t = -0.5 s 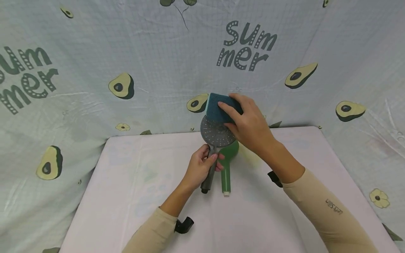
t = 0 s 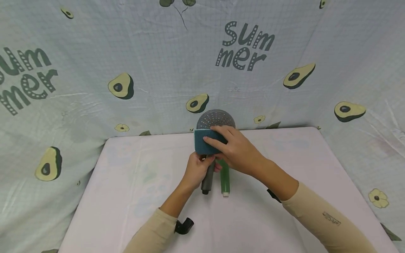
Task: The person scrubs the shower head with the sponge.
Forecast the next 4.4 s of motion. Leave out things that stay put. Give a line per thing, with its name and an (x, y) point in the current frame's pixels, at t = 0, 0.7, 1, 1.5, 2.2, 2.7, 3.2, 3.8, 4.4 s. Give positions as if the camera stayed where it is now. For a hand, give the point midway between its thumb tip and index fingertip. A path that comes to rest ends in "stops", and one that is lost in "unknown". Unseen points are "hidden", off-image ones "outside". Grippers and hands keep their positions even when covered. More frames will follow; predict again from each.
gray shower head: (215, 125) (211, 139) (207, 132) (203, 133) (203, 139) (203, 128) (208, 137) (212, 141) (208, 140)
blue and teal sponge: (211, 141) (229, 106) (221, 120) (218, 129) (222, 122) (210, 145) (226, 117) (237, 110) (238, 129)
left hand: (213, 151) (212, 147) (208, 142) (207, 142) (203, 149) (203, 147) (206, 146) (207, 151) (203, 151)
right hand: (207, 147) (226, 113) (217, 126) (215, 134) (220, 128) (209, 151) (226, 123) (235, 115) (239, 129)

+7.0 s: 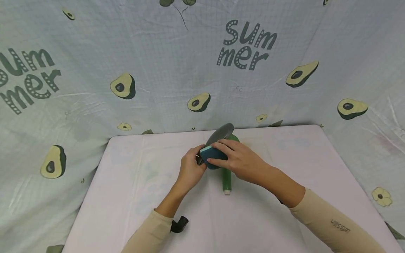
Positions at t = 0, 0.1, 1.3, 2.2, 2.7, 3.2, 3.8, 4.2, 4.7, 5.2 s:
gray shower head: (216, 138) (217, 138) (199, 145) (203, 142) (211, 136) (212, 132) (206, 129) (209, 132) stops
blue and teal sponge: (214, 156) (215, 159) (241, 139) (235, 140) (234, 132) (229, 146) (220, 178) (229, 143) (226, 148) (217, 148)
left hand: (203, 154) (203, 154) (196, 143) (194, 132) (201, 123) (202, 121) (197, 117) (200, 120) stops
right hand: (215, 161) (217, 163) (238, 146) (231, 148) (229, 139) (226, 154) (218, 182) (225, 151) (222, 156) (213, 157)

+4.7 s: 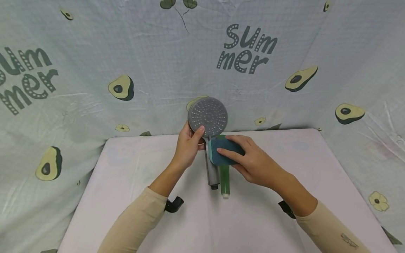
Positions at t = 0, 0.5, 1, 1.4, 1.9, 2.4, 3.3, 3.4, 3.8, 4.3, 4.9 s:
gray shower head: (209, 134) (209, 132) (207, 133) (201, 131) (209, 134) (205, 136) (202, 131) (203, 132) (204, 133) (197, 132) (198, 135)
blue and teal sponge: (226, 151) (217, 151) (215, 166) (220, 176) (218, 150) (212, 165) (215, 152) (217, 145) (219, 139) (227, 174) (206, 184)
left hand: (199, 122) (200, 123) (199, 124) (192, 121) (201, 124) (198, 124) (188, 122) (189, 123) (189, 124) (182, 121) (184, 124)
right hand: (222, 159) (213, 159) (212, 171) (217, 181) (215, 157) (213, 169) (214, 157) (215, 149) (219, 143) (225, 179) (205, 192)

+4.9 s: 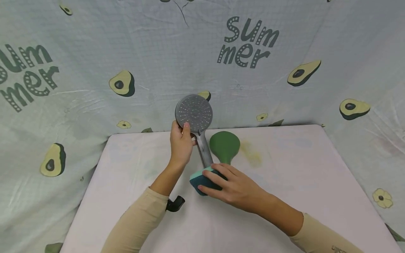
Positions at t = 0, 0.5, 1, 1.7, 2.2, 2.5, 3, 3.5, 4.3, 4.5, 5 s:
gray shower head: (199, 131) (196, 127) (193, 126) (196, 136) (198, 136) (199, 140) (200, 138) (209, 143) (204, 140) (204, 138) (204, 129)
blue and teal sponge: (207, 181) (225, 170) (238, 158) (234, 156) (234, 157) (234, 156) (234, 155) (233, 136) (216, 167) (216, 166) (220, 136)
left hand: (184, 121) (179, 119) (176, 117) (180, 116) (197, 125) (199, 128) (198, 128) (204, 135) (197, 128) (197, 126) (202, 129)
right hand: (206, 189) (225, 172) (236, 162) (232, 161) (232, 162) (233, 161) (232, 160) (230, 141) (213, 173) (215, 173) (217, 143)

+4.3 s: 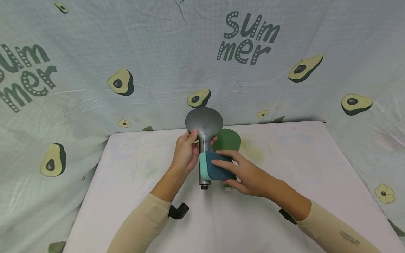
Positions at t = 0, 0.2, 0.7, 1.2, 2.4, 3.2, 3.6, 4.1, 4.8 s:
gray shower head: (204, 138) (204, 137) (204, 127) (206, 139) (199, 136) (200, 134) (192, 129) (196, 131) (190, 131)
blue and teal sponge: (216, 166) (217, 165) (220, 134) (212, 177) (211, 180) (212, 139) (216, 167) (213, 140) (216, 171)
left hand: (197, 127) (197, 125) (202, 128) (200, 130) (190, 126) (189, 126) (180, 120) (185, 123) (178, 123)
right hand: (214, 172) (215, 171) (217, 141) (211, 181) (211, 184) (211, 143) (215, 171) (210, 146) (215, 177)

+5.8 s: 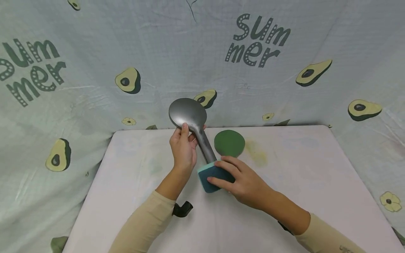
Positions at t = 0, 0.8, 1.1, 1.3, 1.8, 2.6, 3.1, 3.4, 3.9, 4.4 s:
gray shower head: (197, 129) (193, 132) (190, 133) (189, 136) (188, 144) (177, 154) (172, 158) stops
blue and teal sponge: (215, 176) (217, 179) (226, 171) (235, 164) (251, 150) (275, 145) (288, 144) stops
left hand: (184, 119) (181, 122) (180, 124) (179, 127) (179, 136) (169, 147) (165, 150) (162, 150) (158, 149) (155, 148)
right hand: (213, 180) (215, 185) (224, 179) (233, 172) (248, 156) (270, 150) (283, 146) (288, 144) stops

